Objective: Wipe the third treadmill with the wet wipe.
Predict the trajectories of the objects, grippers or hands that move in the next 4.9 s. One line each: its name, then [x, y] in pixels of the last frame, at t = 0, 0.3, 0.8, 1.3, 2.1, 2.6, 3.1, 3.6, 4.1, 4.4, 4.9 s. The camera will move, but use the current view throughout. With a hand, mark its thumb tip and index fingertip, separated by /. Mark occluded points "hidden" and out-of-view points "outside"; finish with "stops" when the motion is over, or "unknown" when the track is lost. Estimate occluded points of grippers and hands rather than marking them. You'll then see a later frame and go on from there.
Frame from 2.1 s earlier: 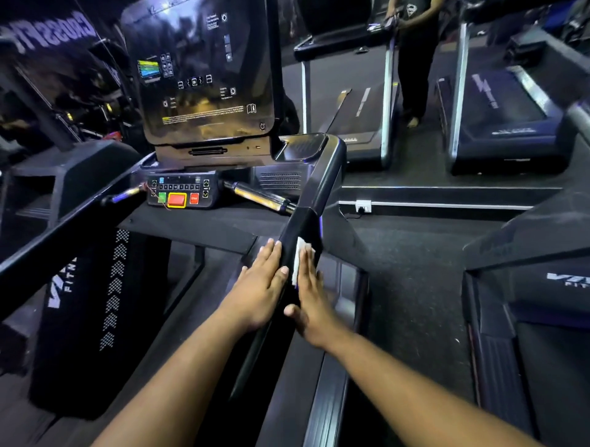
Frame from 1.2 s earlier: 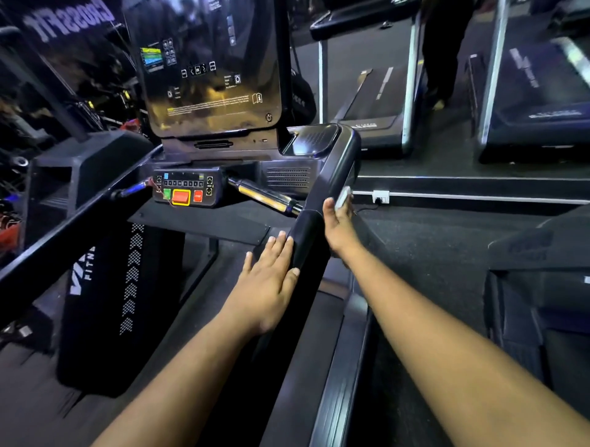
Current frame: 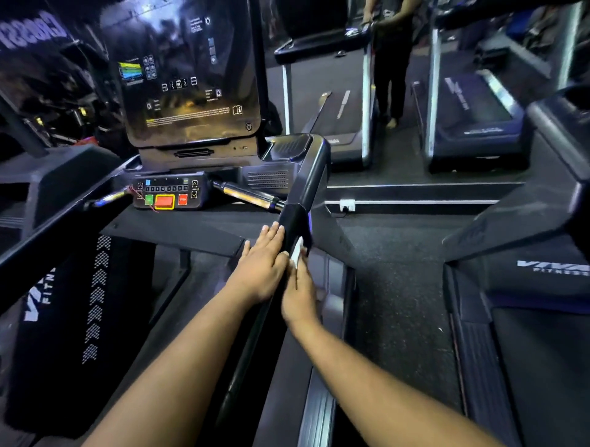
white wet wipe: [297, 252] [313, 286] outside hidden outside outside outside outside outside outside outside
left hand: [281, 251]/[280, 224] [306, 281]/[301, 257] outside outside outside outside outside outside outside outside outside
right hand: [289, 262]/[297, 243] [320, 282]/[308, 297] outside unknown

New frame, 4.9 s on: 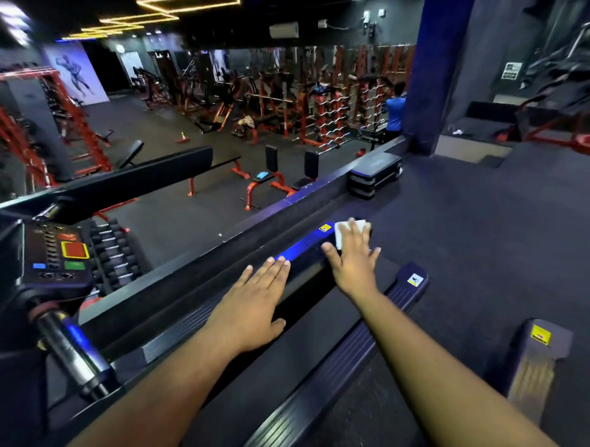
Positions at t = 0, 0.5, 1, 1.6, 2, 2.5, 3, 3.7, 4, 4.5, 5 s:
white wet wipe: [348, 233] [314, 257] [286, 281] [315, 287] [311, 289] [274, 293] [233, 323] [235, 317] [202, 341] [194, 358] [177, 375]
left hand: [286, 316]/[286, 257] [270, 332]/[269, 268] [256, 345]/[255, 279] [259, 341]/[259, 277] [259, 341]/[259, 277] [257, 341]/[249, 277] [203, 395]/[196, 313] [175, 424]/[162, 329] [174, 429]/[161, 330] [167, 427]/[155, 331] [164, 438]/[147, 333]
right hand: [324, 240]/[339, 224] [287, 294]/[308, 245] [261, 333]/[282, 265] [291, 286]/[323, 280] [284, 286]/[316, 282] [249, 348]/[269, 279] [203, 402]/[229, 303] [183, 385]/[242, 289] [161, 427]/[213, 310] outside/[195, 331] outside/[177, 345]

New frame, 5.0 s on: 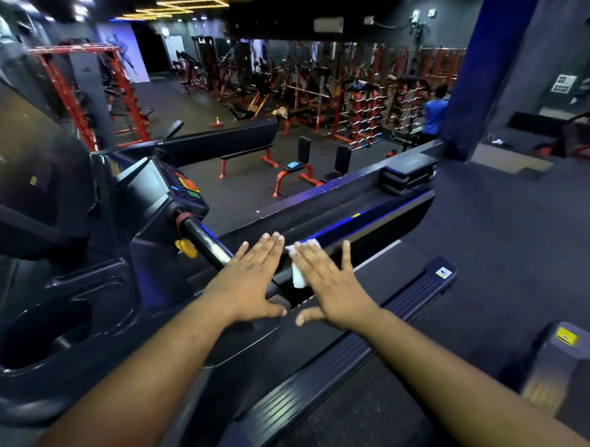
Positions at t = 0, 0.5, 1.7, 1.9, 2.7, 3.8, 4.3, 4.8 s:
white wet wipe: [302, 263] [299, 288] [294, 256] [275, 284] [330, 253] [230, 293] [99, 336] [80, 287]
left hand: [287, 307]/[280, 232] [265, 315]/[278, 244] [276, 314]/[275, 235] [273, 316]/[271, 234] [290, 305]/[289, 239] [179, 361]/[169, 298] [37, 423]/[25, 319] [58, 411]/[16, 316]
right hand: [291, 315]/[297, 247] [266, 325]/[308, 273] [266, 288]/[291, 239] [257, 333]/[272, 258] [289, 290]/[332, 240] [193, 355]/[227, 283] outside/[84, 323] [91, 292]/[80, 271]

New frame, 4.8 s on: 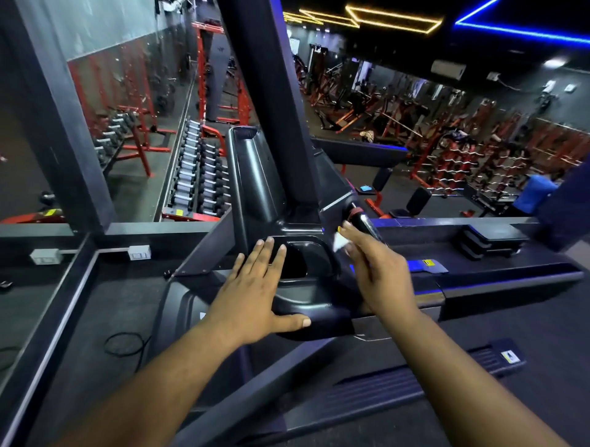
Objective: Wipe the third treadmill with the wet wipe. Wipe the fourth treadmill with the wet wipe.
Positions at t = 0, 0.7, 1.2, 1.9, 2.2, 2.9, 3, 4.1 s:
white wet wipe: [342, 241] [314, 274] [327, 265] [319, 256] [334, 284] [351, 280] [377, 279] outside
left hand: [310, 322]/[281, 243] [313, 322]/[273, 239] [312, 322]/[272, 238] [313, 324]/[272, 242] [314, 321]/[285, 245] [357, 305]/[340, 242] [386, 295]/[369, 243] outside
right hand: [350, 248]/[345, 229] [303, 316]/[304, 270] [326, 321]/[322, 257] [310, 296]/[314, 254] [320, 309]/[332, 282] [354, 287]/[352, 285] [379, 279]/[376, 280] outside

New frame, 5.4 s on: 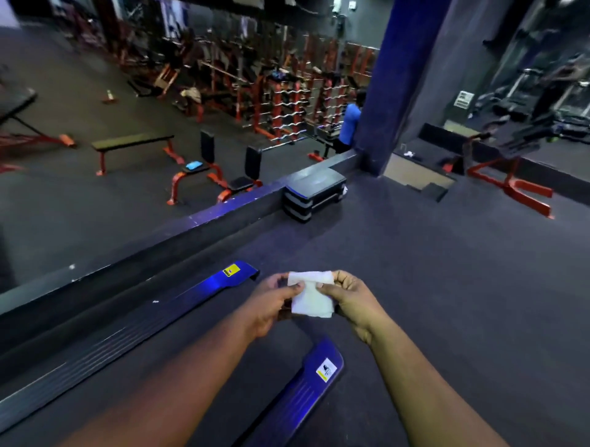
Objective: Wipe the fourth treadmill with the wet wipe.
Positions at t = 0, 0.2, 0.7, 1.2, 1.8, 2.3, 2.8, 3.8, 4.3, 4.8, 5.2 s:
white wet wipe: [312, 294] [280, 259] [180, 194] [19, 133] outside hidden hidden hidden hidden hidden hidden
left hand: [303, 288]/[301, 282] [274, 257]/[263, 240] [169, 195]/[157, 180] outside outside unknown
right hand: [318, 287]/[318, 283] [288, 251]/[290, 246] [186, 192]/[176, 176] [29, 129]/[27, 130] outside unknown

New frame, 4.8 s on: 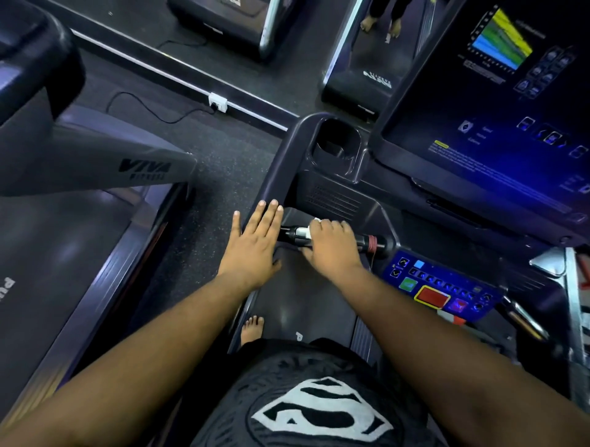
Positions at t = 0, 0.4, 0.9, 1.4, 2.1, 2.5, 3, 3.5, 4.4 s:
white wet wipe: [316, 229] [331, 233] [339, 236] [318, 135] [336, 170] [337, 190] [394, 208] [428, 225] [415, 222]
left hand: [282, 255]/[275, 206] [284, 254]/[275, 205] [291, 252]/[277, 201] [323, 200]/[297, 159] [320, 209]/[296, 159] [319, 211]/[296, 157] [368, 248]/[358, 205] [397, 258]/[382, 209] [396, 261]/[384, 207]
right hand: [304, 251]/[317, 228] [319, 260]/[336, 232] [346, 244]/[337, 226] [324, 144]/[319, 130] [325, 192]/[329, 163] [344, 200]/[328, 182] [368, 220]/[387, 200] [404, 237]/[410, 216] [379, 245]/[405, 208]

